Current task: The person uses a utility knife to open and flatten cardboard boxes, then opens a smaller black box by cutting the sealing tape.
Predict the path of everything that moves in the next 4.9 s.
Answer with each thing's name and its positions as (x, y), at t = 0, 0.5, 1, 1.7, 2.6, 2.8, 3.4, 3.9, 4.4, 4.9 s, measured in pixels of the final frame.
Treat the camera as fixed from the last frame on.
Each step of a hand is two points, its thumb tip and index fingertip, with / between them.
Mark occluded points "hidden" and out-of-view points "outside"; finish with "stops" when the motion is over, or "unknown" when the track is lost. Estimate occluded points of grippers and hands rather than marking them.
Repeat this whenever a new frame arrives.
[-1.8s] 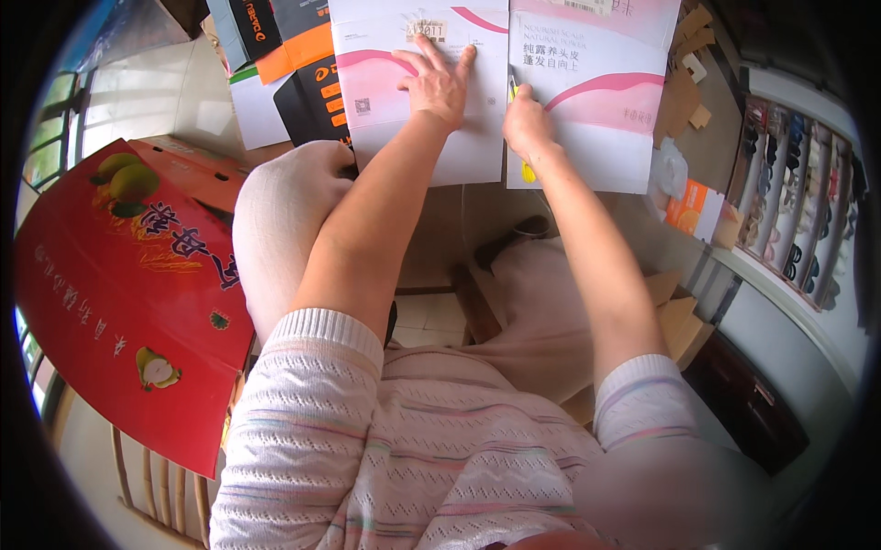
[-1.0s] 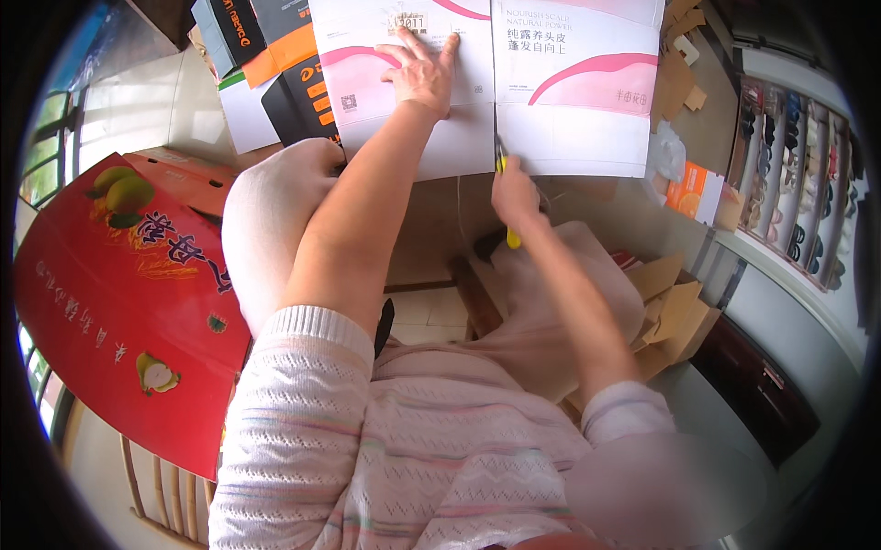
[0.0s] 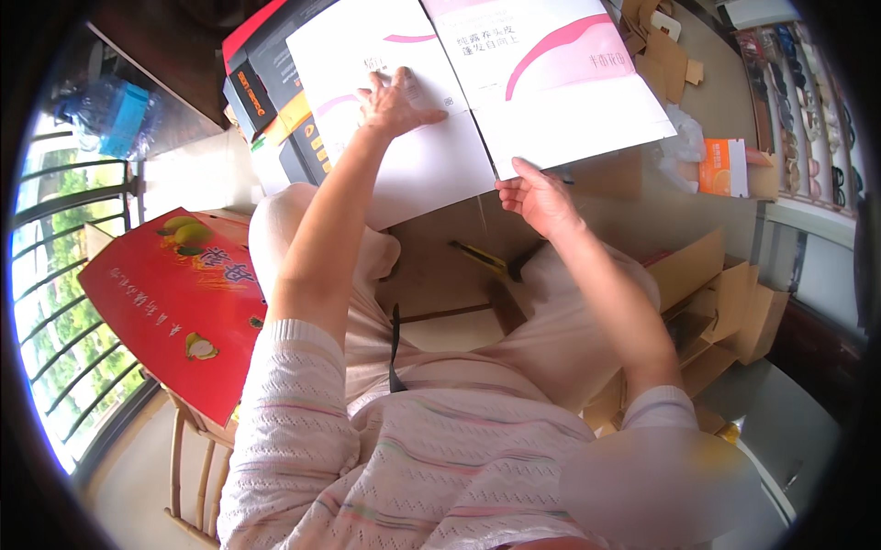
white and pink cardboard box: (468, 96) (489, 88) (495, 93) (467, 104) (467, 131) (464, 142) (470, 146) (472, 141) (462, 146) (473, 149)
left hand: (447, 124)/(406, 69) (464, 113)/(432, 62) (449, 143)/(411, 75) (318, 72)/(330, 36) (389, 141)/(398, 136) (399, 145)/(404, 145) (390, 149)/(396, 141) (390, 187)/(403, 178) (383, 201)/(389, 187) (427, 204)/(432, 191)
right hand: (517, 160)/(509, 169) (531, 162)/(514, 169) (535, 176)/(518, 185) (555, 183)/(540, 185) (429, 110)/(446, 104) (433, 114)/(451, 106) (431, 119)/(443, 109) (432, 129)/(442, 120) (440, 142)/(444, 134) (463, 164)/(468, 158)

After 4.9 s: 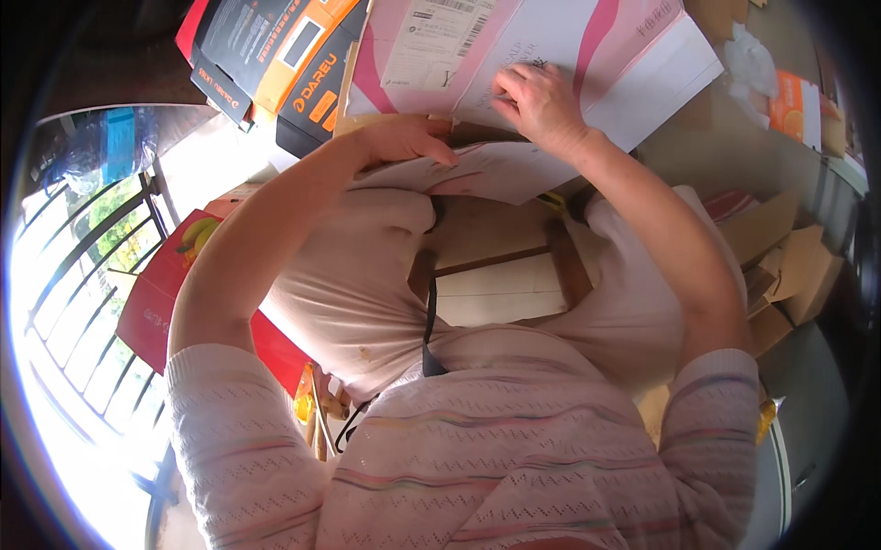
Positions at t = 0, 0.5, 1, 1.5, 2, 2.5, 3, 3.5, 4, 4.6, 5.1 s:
white and pink cardboard box: (509, 85) (524, 103) (527, 107) (536, 110) (527, 108) (535, 104) (529, 121) (531, 130) (537, 128) (539, 119) (519, 143)
left hand: (457, 167)/(465, 139) (464, 205)/(477, 170) (475, 207)/(486, 196) (473, 172)/(464, 183) (504, 170)/(504, 176) (518, 176)/(501, 179) (554, 224)/(556, 205) (555, 218)/(552, 200) (564, 188)/(567, 182) (535, 151)/(551, 144) (480, 287)/(483, 248)
right hand: (498, 104)/(504, 97) (508, 127)/(520, 109) (526, 116)/(530, 102) (531, 128)/(530, 122) (530, 118)/(529, 111) (531, 113)/(528, 107) (539, 121)/(537, 114) (626, 83)/(637, 85) (552, 199)/(551, 191) (533, 208)/(534, 207) (531, 316)/(521, 298)

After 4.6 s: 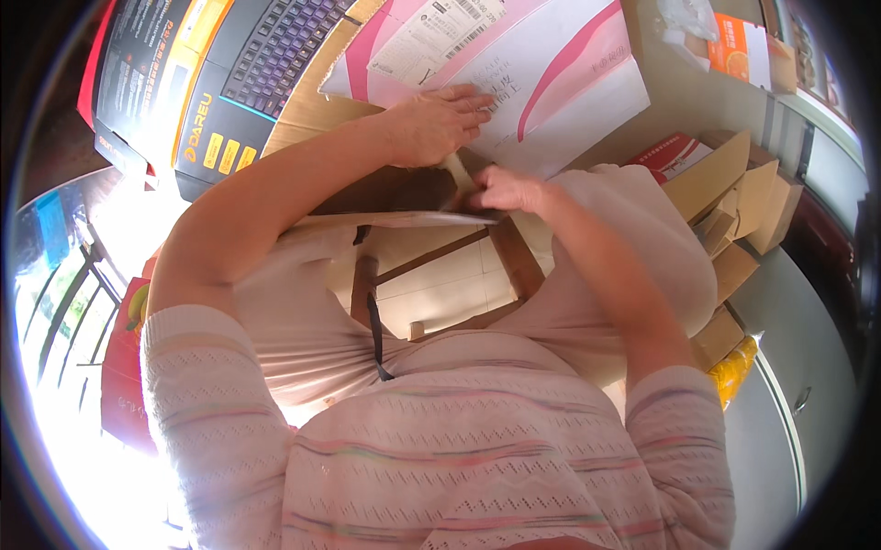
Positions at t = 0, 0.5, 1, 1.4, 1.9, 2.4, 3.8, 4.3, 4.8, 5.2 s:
white and pink cardboard box: (454, 103) (433, 138) (419, 142) (425, 131) (416, 32) (406, 3) outside hidden hidden (282, 25)
left hand: (453, 142)/(471, 129) (419, 305)/(416, 258) (399, 304)/(396, 305) (411, 321)/(407, 321) (74, 254)/(86, 229) (147, 126)/(152, 99) (91, 121)/(103, 105) (39, 214)/(35, 210) (79, 190)/(80, 164) (78, 231)/(78, 188)
right hand: (463, 199)/(465, 196) (482, 315)/(468, 296) (600, 14)/outside (651, 47)/(639, 27) unknown

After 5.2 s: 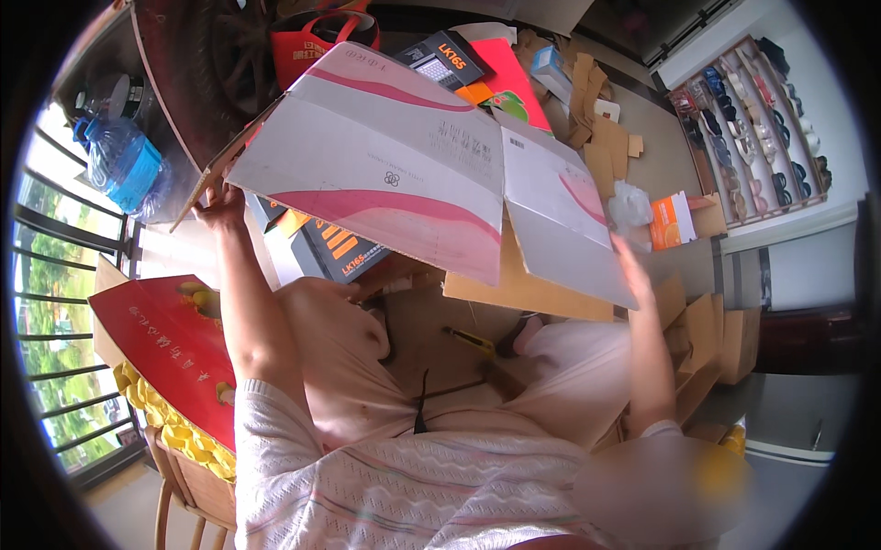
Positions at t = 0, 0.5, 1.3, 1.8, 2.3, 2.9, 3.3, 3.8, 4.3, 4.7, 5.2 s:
white and pink cardboard box: (434, 179) (440, 166) (421, 175) (410, 172) (411, 174) (400, 175) (404, 163) (424, 168) (430, 167) (415, 86) (516, 1)
left hand: (191, 193)/(209, 173) (208, 206)/(209, 168) (252, 249)/(253, 246) (238, 200)/(238, 197) (248, 213)/(246, 211) (233, 183)/(233, 187) (230, 168)/(232, 167) (235, 196)/(237, 202) (227, 194)/(230, 203) (149, 126)/(151, 132) (392, 16)/(370, 4)
right hand: (615, 244)/(605, 235) (658, 186)/(654, 172) (504, 150)/(516, 127) (492, 183)/(495, 150) (495, 182)/(496, 149) (436, 189)/(453, 145) (468, 173)/(480, 145) (590, 190)/(609, 183) (611, 169)/(609, 170) (641, 112)/(634, 108) (553, 137)/(560, 125)

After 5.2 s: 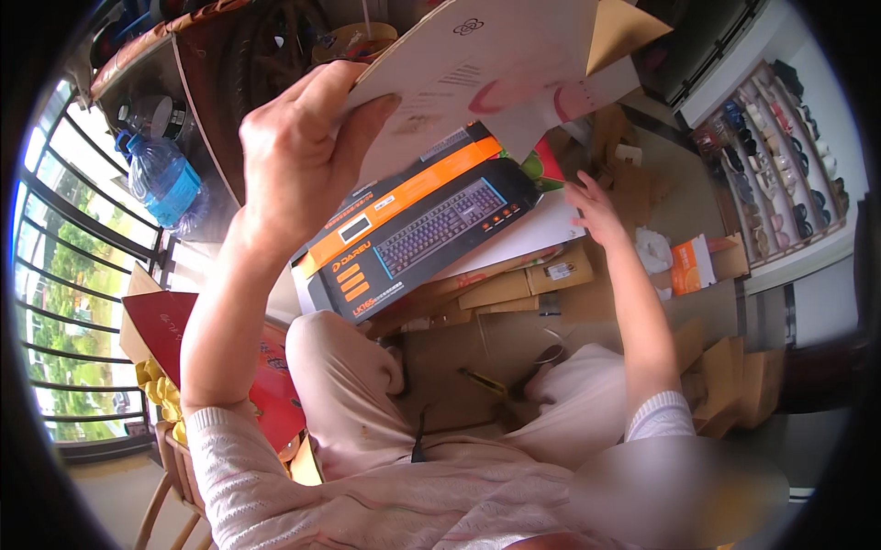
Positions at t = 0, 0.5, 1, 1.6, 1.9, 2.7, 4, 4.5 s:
white and pink cardboard box: (489, 76) (502, 26) (481, 41) (497, 262) (429, 233) (419, 229) (442, 234) (449, 237)
right hand: (568, 187)/(578, 174) (596, 166)/(598, 156) (634, 208)/(625, 209) (647, 250)/(609, 251) (578, 261)/(567, 261) (443, 220)/(452, 200) (352, 288)/(349, 269) (364, 323)/(359, 320)

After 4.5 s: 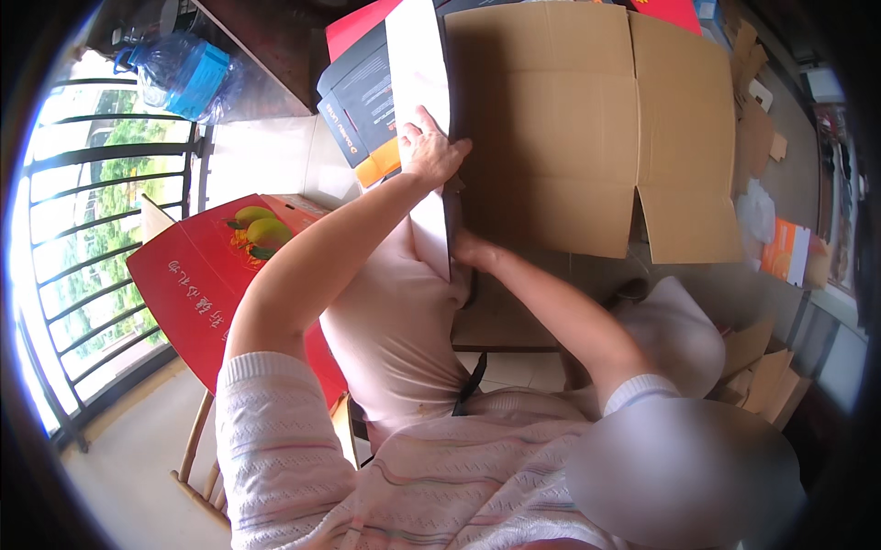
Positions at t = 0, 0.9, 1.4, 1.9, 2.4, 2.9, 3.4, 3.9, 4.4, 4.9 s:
white and pink cardboard box: (557, 137) (570, 142) (593, 144) (616, 140) (641, 149) (584, 134) (582, 128) outside (517, 93) (528, 99)
left hand: (465, 145)/(410, 113) (445, 163)/(401, 103) (416, 162)/(389, 113) (433, 158)/(389, 100) (434, 156)/(393, 100) (446, 157)/(404, 100) (432, 126)/(419, 115) outside (288, 90)/(288, 72) (334, 109)/(352, 98)
right hand: (432, 235)/(427, 224) (503, 164)/(495, 148) (734, 244)/(722, 239) (750, 258)/(746, 252) (743, 298)/(758, 283) (706, 198)/(737, 180) (730, 201)/(739, 192) (825, 116)/(826, 118) (744, 141)/(734, 112) (726, 129)/(726, 103)

